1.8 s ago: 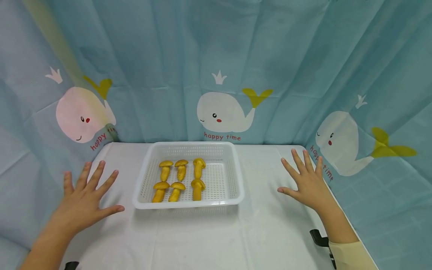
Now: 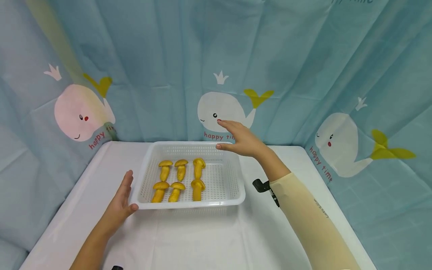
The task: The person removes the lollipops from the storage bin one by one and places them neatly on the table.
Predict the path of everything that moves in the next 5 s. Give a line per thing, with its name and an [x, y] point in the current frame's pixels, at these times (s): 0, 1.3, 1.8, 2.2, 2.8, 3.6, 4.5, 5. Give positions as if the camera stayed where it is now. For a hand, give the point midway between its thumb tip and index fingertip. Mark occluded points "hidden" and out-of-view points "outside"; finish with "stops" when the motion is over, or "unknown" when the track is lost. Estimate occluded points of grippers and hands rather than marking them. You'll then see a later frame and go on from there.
yellow mushroom-shaped lollipop: [198, 167] [198, 167] [198, 167] [198, 167] [195, 167] [194, 157] [221, 151] [239, 152]
left hand: [129, 189] [136, 194] stops
right hand: [213, 134] [194, 152] [196, 161] [196, 163] [193, 165] [191, 152] [218, 143] [237, 146]

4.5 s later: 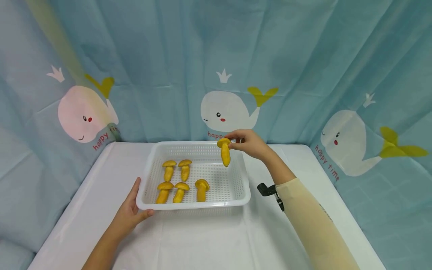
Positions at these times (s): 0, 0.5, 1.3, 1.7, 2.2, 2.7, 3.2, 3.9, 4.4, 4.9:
yellow mushroom-shaped lollipop: [225, 151] [244, 152] [253, 156] [255, 162] [254, 167] stops
right hand: [222, 143] [241, 145] [251, 150] [252, 156] [252, 161] [252, 162] [255, 160] [245, 145] [214, 158] [197, 170]

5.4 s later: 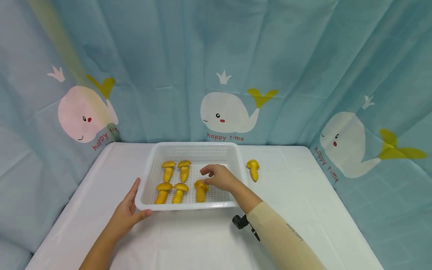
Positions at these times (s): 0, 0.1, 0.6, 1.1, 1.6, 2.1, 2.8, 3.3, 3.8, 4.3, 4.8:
yellow mushroom-shaped lollipop: [200, 191] [200, 191] [200, 190] [200, 188] [200, 181] [200, 178] [214, 173] [240, 173] [266, 164] [274, 164] [271, 166]
right hand: [196, 179] [196, 180] [197, 184] [196, 182] [196, 173] [196, 170] [211, 164] [238, 163] [265, 156] [272, 155] [268, 160]

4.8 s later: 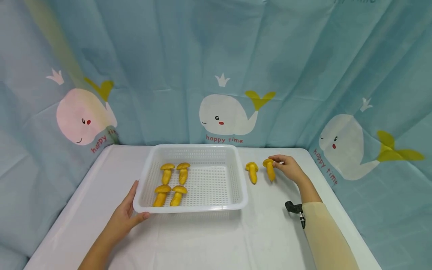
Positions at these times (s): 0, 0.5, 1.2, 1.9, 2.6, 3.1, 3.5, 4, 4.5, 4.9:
right hand: [267, 162] [267, 165] [269, 161] [246, 151] [202, 165] [176, 174] [172, 176] [172, 183] [173, 189] [174, 191]

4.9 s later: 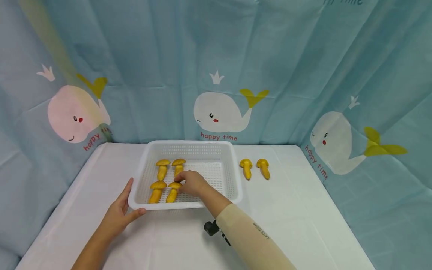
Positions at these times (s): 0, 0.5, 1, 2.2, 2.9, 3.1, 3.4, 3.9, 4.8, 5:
yellow mushroom-shaped lollipop: [173, 192] [174, 192] [172, 189] [175, 180] [202, 175] [212, 174] [232, 172] [262, 170] [281, 166] [280, 165]
right hand: [170, 188] [171, 188] [169, 184] [171, 175] [195, 167] [207, 166] [227, 164] [258, 163] [277, 159] [277, 160]

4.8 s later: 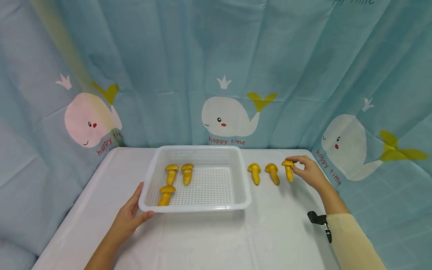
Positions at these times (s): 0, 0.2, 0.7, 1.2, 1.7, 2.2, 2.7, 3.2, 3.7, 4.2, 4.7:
right hand: [286, 164] [286, 164] [286, 166] [286, 167] [285, 168] [286, 164] [277, 146] [247, 127] [207, 126] [185, 147] [181, 161]

